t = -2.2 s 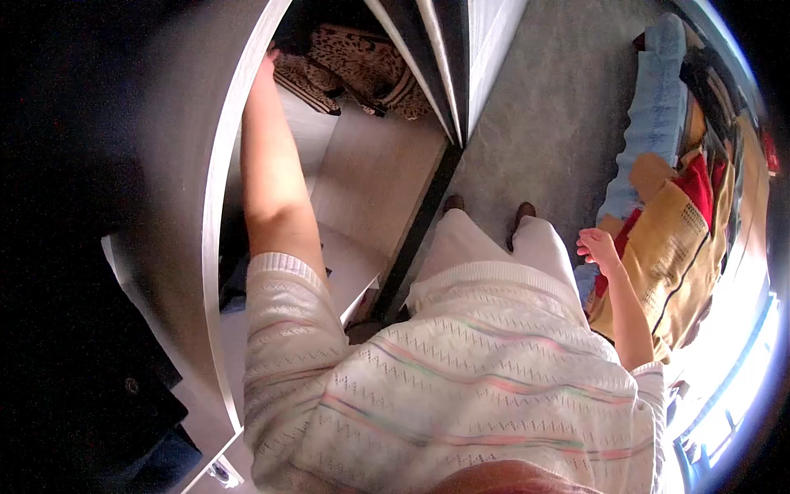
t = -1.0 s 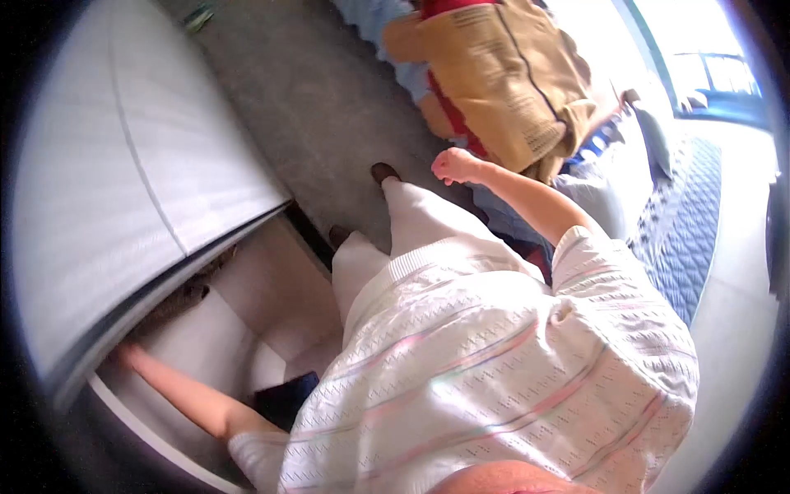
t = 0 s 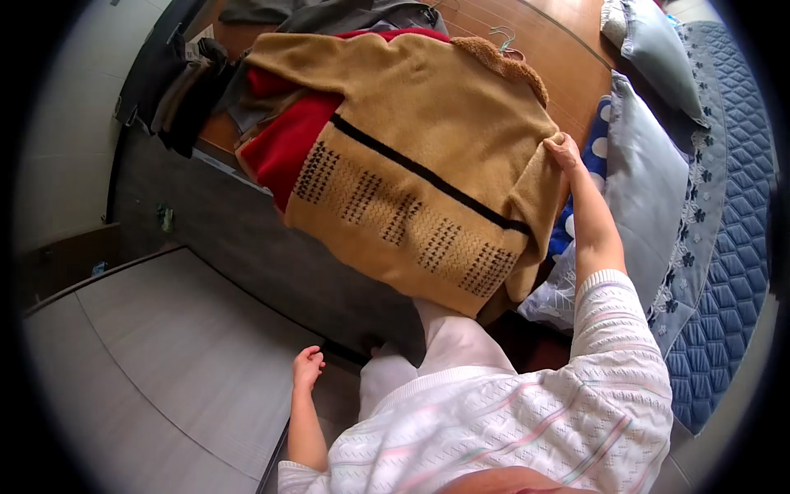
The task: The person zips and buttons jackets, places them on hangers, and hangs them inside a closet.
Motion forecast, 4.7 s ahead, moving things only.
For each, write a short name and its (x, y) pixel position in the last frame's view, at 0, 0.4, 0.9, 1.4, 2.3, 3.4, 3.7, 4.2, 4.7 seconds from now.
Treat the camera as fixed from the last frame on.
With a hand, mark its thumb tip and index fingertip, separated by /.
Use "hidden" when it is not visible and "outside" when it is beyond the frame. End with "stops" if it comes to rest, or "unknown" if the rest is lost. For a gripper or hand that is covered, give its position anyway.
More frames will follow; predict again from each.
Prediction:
tan fleece jacket with black stripe on green hanger: (426, 154) (429, 149) (410, 168) (335, 193) (184, 210) (451, 111) (451, 111) (451, 111) (387, 68)
red hooded coat on pink hanger: (286, 146) (286, 146) (286, 146) (286, 146) (286, 146) (286, 146) (484, 176) (430, 151) (401, 181)
brown trench coat with striped lining on pink hanger: hidden hidden hidden (543, 229) (543, 229) (543, 229) (543, 229) (533, 134) (486, 152)
left hand: (321, 354)/(319, 349) (331, 306)/(330, 298) (389, 194)/(387, 167) (243, 222)/(245, 188) (99, 183)/(41, 176) (418, 155)/(424, 136) (491, 114)/(480, 99) (508, 113)/(497, 74) (443, 100)/(446, 73)
right hand: (545, 140)/(555, 133) (560, 134)/(555, 135) (376, 268)/(374, 255) (407, 152)/(411, 122) (116, 193)/(170, 134) (533, 151)/(544, 153) (540, 151)/(542, 145) (504, 170)/(508, 162) (535, 137)/(539, 136)

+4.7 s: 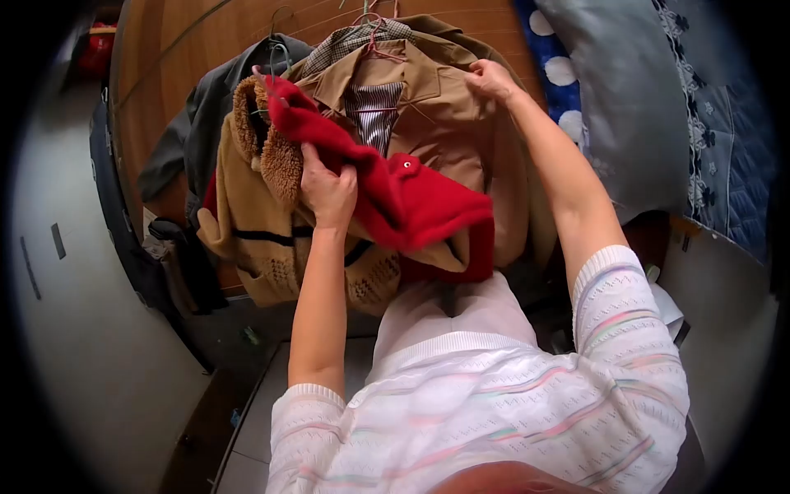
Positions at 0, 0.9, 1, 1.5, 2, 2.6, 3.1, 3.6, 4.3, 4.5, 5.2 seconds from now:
tan fleece jacket with black stripe on green hanger: (272, 210) (265, 217) (266, 219) (265, 236) (258, 298) (270, 256) (281, 224) stops
red hooded coat on pink hanger: (389, 191) (387, 188) (389, 188) (370, 188) (338, 208) (266, 268) (402, 154) stops
brown trench coat with striped lining on pink hanger: (432, 130) (412, 122) (413, 122) (413, 127) (400, 207) (535, 193) (734, 249) hidden outside outside (369, 232)
left hand: (344, 161)/(322, 133) (350, 166)/(294, 154) (350, 172)/(293, 160) (322, 206)/(301, 197) (281, 290)/(275, 279) (199, 400)/(185, 384) (350, 192)/(333, 152) (583, 408)/(515, 490) (273, 452)/(259, 449) (305, 460)/(293, 440) (311, 304)/(313, 301)
right hand: (465, 75)/(469, 66) (425, 71)/(426, 64) (427, 73)/(429, 57) (439, 111)/(437, 102) (432, 174)/(406, 158) unknown

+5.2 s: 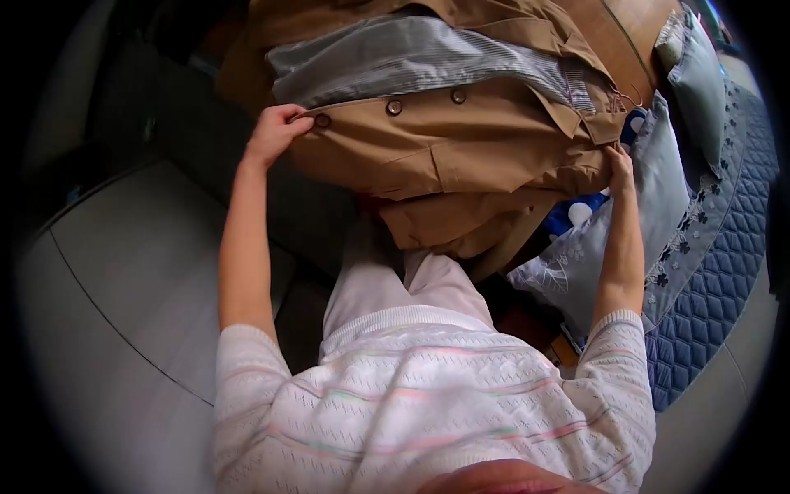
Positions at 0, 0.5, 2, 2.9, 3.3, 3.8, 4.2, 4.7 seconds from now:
brown trench coat with striped lining on pink hanger: (432, 123) (459, 93) (212, 462) (233, 405) (274, 416) (291, 419) (298, 415) (291, 405)
leopard-print garment: hidden hidden hidden (245, 410) (245, 410) (245, 410) (245, 410) (236, 383)
left hand: (312, 120)/(312, 119) (330, 50)/(330, 36) outside/(150, 483) (227, 415)/(217, 409) (260, 425)/(250, 421) (249, 437)/(244, 433) (206, 433)/(202, 427) (201, 420)/(198, 416)
right hand: (603, 145)/(602, 135) (604, 142)/(599, 134) (282, 490)/(250, 480) (273, 390)/(256, 388) (278, 410)/(274, 407) (296, 429)/(295, 424) (310, 422)/(310, 419) (311, 414)/(311, 412)

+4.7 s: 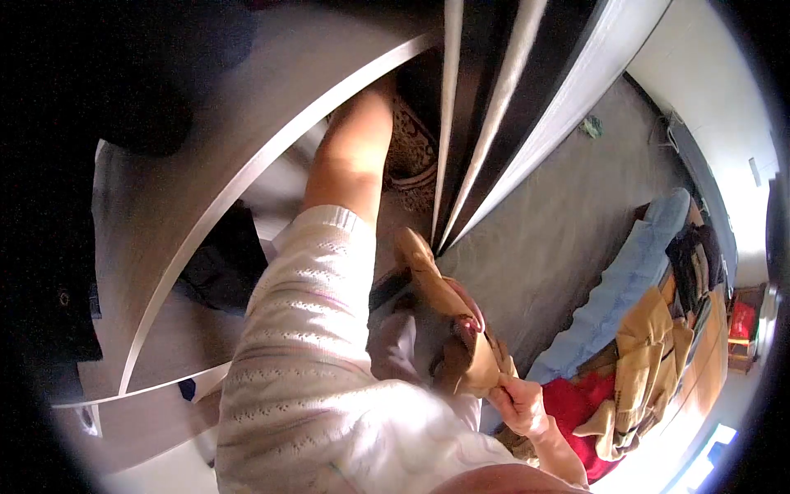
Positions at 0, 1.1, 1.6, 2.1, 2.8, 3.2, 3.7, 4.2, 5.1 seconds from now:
brown trench coat with striped lining on pink hanger: (457, 321) (460, 353) (396, 257) (328, 222) (253, 221) (300, 196) (349, 222) (373, 247) (374, 249)
leopard-print garment: (411, 154) (305, 222) (299, 215) (278, 221) (283, 225) (264, 205) (293, 210) (276, 190) (276, 190)
left hand: (380, 37)/(379, 33) (307, 78)/(307, 77) (309, 82)/(310, 83) (269, 89)/(270, 88) (258, 44)/(272, 39) (254, 31)/(265, 26) (283, 24)/(293, 22) (372, 226)/(371, 214) (369, 172)/(373, 173)
right hand: (495, 389)/(491, 384) (489, 414)/(492, 414) (396, 277)/(397, 280) (315, 125)/(324, 121) (259, 151)/(265, 125) (289, 223)/(307, 184) (327, 249)/(343, 211) (401, 345)/(404, 327) (432, 358)/(432, 353)

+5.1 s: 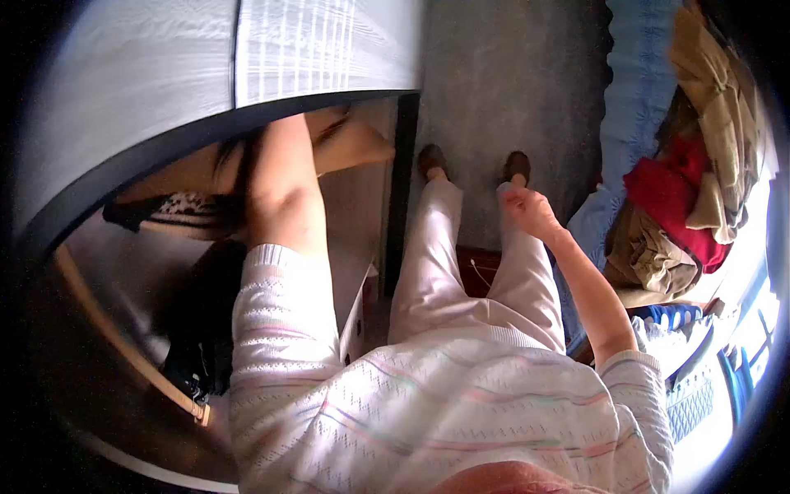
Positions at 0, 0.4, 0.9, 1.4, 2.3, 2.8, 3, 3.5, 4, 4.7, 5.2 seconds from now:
brown trench coat with striped lining on pink hanger: (346, 142) (332, 169) (232, 268) (232, 268) (232, 268) (318, 154) (276, 163) hidden hidden hidden hidden
leopard-print garment: (185, 212) (185, 212) (254, 183) (263, 149) (279, 136) (247, 175) (247, 175) (247, 175) (250, 142) (213, 131) (234, 110)
left hand: (270, 73)/(281, 68) (242, 62)/(256, 49) (135, 155)/(135, 159) (127, 107)/(110, 115) (200, 105)/(198, 97) (326, 53)/(318, 51) (286, 64)/(274, 70) (243, 69)/(249, 58) (126, 176)/(133, 176) (108, 150)/(116, 153) (105, 95)/(106, 89)
right hand: (511, 204)/(507, 196) (546, 194)/(539, 182) (571, 191)/(562, 179) (560, 206)/(551, 192) (555, 195)/(547, 184) (567, 202)/(560, 191) (569, 210)/(562, 200) (545, 198)/(537, 190) (535, 191)/(527, 182) (550, 196)/(543, 185) (557, 202)/(550, 190)

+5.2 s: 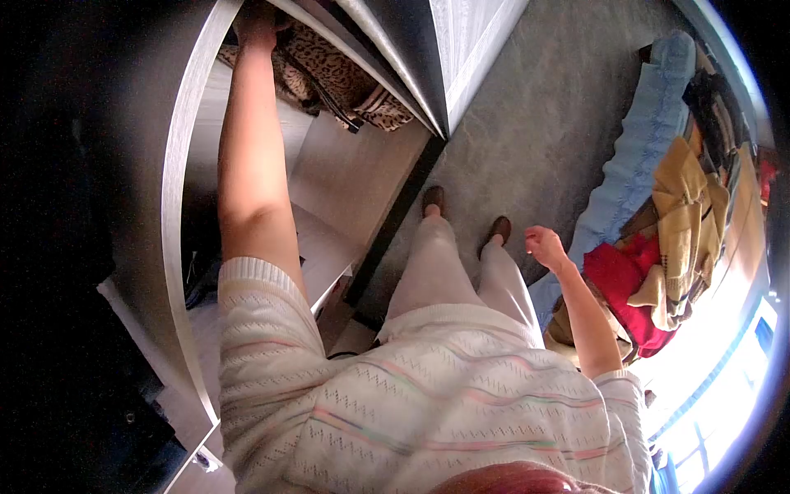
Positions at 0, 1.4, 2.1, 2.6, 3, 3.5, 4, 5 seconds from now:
tan fleece jacket with black stripe on green hanger: (685, 222) (685, 222) (685, 222) (685, 222) (685, 222) (700, 273) (699, 267) (703, 257)
left hand: outside outside outside (444, 175)/(437, 171) (639, 223)/(639, 212) (685, 219)/(683, 209) (652, 240)/(646, 234) (672, 179)/(672, 179)
right hand: (530, 242)/(527, 234) (532, 254)/(530, 248) (554, 276)/(554, 269) (646, 324)/(645, 321) (663, 315)/(658, 313) (648, 349)/(647, 343) (692, 312)/(692, 310) (695, 278)/(694, 278)

